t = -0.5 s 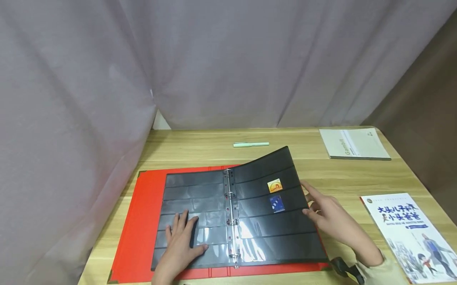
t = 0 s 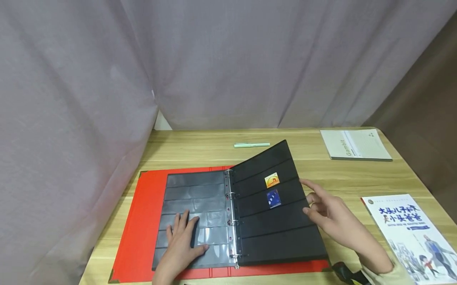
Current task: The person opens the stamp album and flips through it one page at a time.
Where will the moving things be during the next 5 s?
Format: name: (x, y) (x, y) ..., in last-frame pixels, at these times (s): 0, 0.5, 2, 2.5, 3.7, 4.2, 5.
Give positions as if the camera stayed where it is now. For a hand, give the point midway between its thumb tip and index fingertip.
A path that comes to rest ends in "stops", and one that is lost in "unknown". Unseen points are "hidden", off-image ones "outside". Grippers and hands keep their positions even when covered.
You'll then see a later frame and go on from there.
black album page with yellow and dark blue stamps: (271, 206) (263, 202) (238, 203) (231, 202) (218, 206) (209, 207) (198, 210)
left hand: (212, 231) (212, 230) (212, 230) (209, 220) (214, 211) (196, 218) (173, 225)
right hand: (307, 195) (295, 187) (255, 182) (239, 184) (241, 179) (263, 174) (283, 162)

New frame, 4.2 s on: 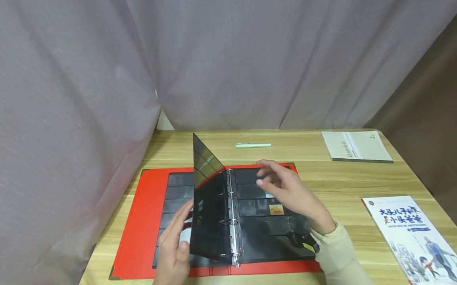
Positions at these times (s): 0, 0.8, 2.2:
black album page with yellow and dark blue stamps: (210, 204) (199, 208) (193, 212)
left hand: (197, 215) (174, 222) (161, 226)
right hand: (264, 173) (283, 162) (288, 168)

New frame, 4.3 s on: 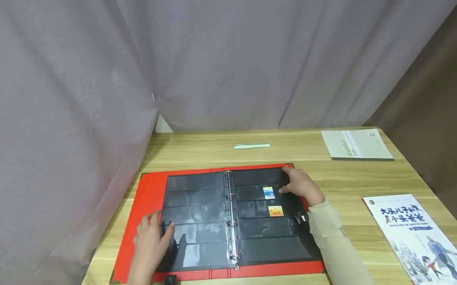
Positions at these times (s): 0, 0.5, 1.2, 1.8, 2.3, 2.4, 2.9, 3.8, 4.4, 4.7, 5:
black album page with light blue and orange stamps: (270, 214) (270, 214) (270, 214) (270, 214) (271, 214) (271, 214) (272, 212) (272, 210) (270, 206) (267, 203) (263, 201)
left hand: (175, 216) (197, 201) (211, 208) (212, 211) (212, 211) (212, 211) (214, 210) (215, 212) unknown
right hand: (288, 179) (288, 180) (287, 179) (285, 181) (287, 176) (288, 174) (297, 177) (307, 192) (305, 184) (297, 179) (290, 175)

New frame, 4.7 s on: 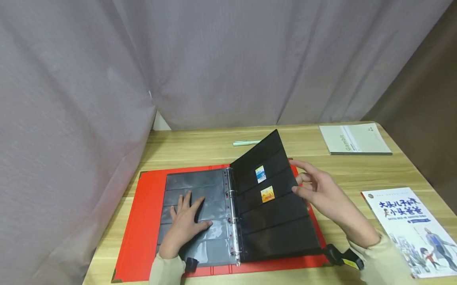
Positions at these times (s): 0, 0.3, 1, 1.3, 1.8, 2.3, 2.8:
black album page with light blue and orange stamps: (266, 199) (262, 197) (250, 197) (243, 198) (232, 199) (224, 203) (219, 202)
left hand: (215, 209) (214, 207) (217, 186) (222, 180) (235, 182) (232, 183) (220, 189)
right hand: (296, 175) (290, 170) (267, 166) (255, 166) (235, 166) (221, 168) (229, 163)

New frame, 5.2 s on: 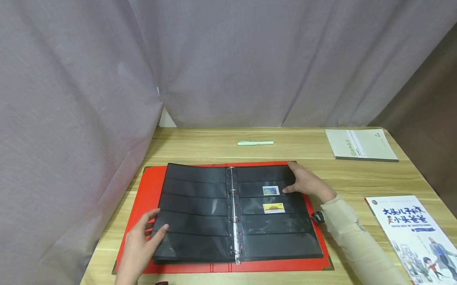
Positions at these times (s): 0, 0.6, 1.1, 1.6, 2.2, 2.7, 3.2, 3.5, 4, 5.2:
black album page with two landscape stamps: (273, 211) (273, 211) (273, 211) (272, 211) (272, 211) (272, 211) (273, 209) (274, 208) (274, 206) (265, 198)
left hand: (173, 215) (176, 222) (178, 222) (185, 205) (217, 201) (220, 208) (221, 209) unknown
right hand: (292, 176) (293, 178) (292, 178) (290, 181) (291, 181) (293, 176) (299, 176) (304, 179) (311, 185) (297, 174)

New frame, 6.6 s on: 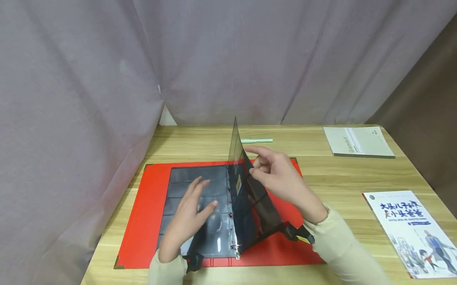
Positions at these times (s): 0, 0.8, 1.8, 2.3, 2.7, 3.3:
black album page with two landscape stamps: (241, 192) (229, 197) (214, 197) (204, 199) (199, 202) (195, 207)
left hand: (221, 191) (232, 181) (212, 191) (190, 197) (179, 201) (171, 208)
right hand: (255, 160) (230, 165) (230, 165) (250, 169) (265, 175) (278, 185)

